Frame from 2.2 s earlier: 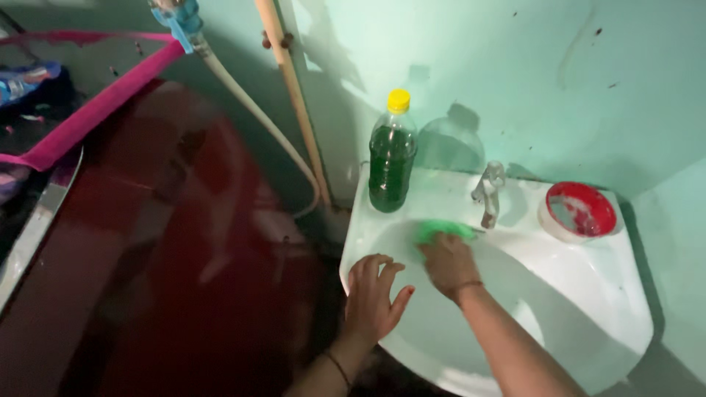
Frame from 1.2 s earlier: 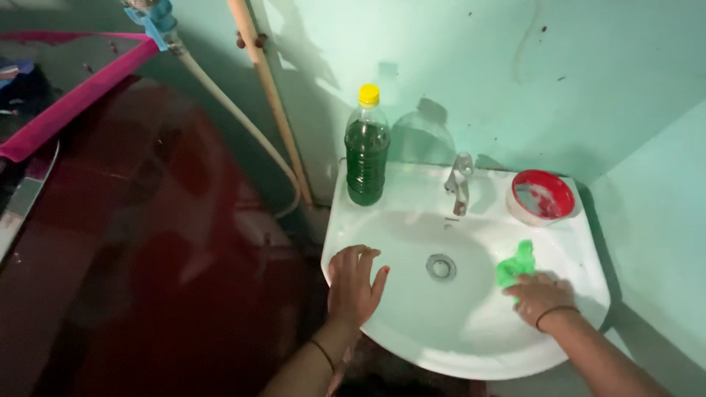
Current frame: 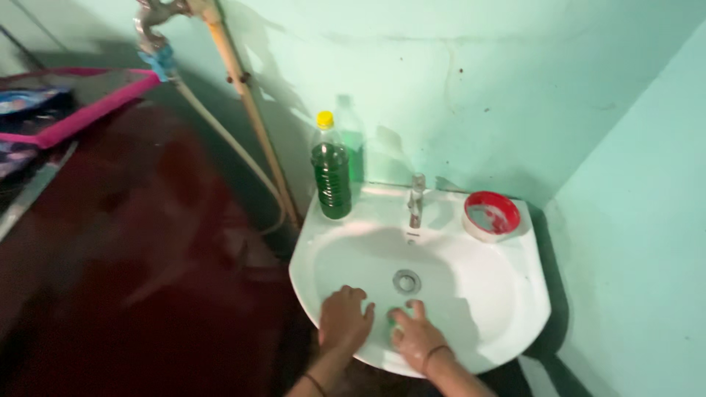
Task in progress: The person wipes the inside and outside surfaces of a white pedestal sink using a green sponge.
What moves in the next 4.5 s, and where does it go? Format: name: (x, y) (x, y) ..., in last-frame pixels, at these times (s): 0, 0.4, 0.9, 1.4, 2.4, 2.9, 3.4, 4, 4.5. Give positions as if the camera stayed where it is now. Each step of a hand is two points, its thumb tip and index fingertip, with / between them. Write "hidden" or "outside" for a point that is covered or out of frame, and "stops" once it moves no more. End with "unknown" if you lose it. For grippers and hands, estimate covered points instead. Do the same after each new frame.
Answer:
green sponge: (394, 319) (438, 314) (481, 299) (464, 298) (429, 209) (429, 209) (432, 206) (432, 208) (421, 210)
left hand: (371, 304)/(362, 296) (372, 305)/(368, 303) (367, 297)/(365, 292) (330, 271)/(331, 262) (320, 260)/(292, 238) stops
right hand: (400, 335)/(397, 323) (438, 334)/(441, 325) (472, 327)/(477, 305) (460, 317)/(462, 313) (404, 218)/(435, 210) (407, 220)/(442, 207) (415, 210)/(447, 198) (405, 222)/(431, 215) (402, 223)/(436, 202)

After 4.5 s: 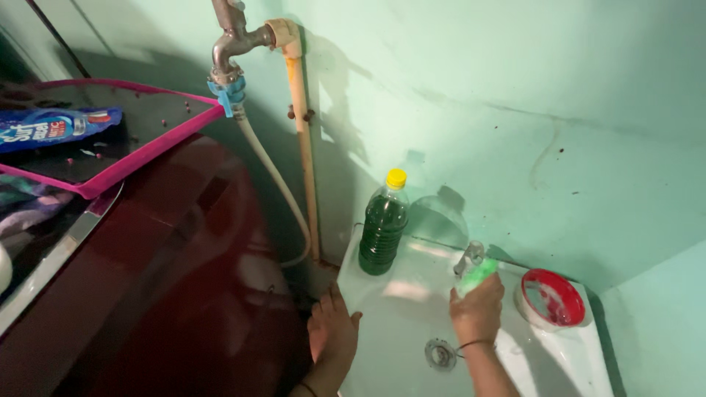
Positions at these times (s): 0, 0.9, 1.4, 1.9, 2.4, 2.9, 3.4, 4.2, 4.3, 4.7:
green sponge: (478, 276) (473, 271) (484, 262) (471, 269) (475, 269) (481, 265) (485, 266) (483, 265) (472, 268) (470, 273)
right hand: (454, 286)/(496, 270) (458, 284)/(491, 273) (462, 270)/(494, 262) (453, 283)/(485, 277) (456, 286)/(494, 273) (463, 273)/(497, 267) (462, 272)/(496, 267) (460, 272)/(495, 268) (454, 285)/(487, 274) (454, 290)/(487, 282)

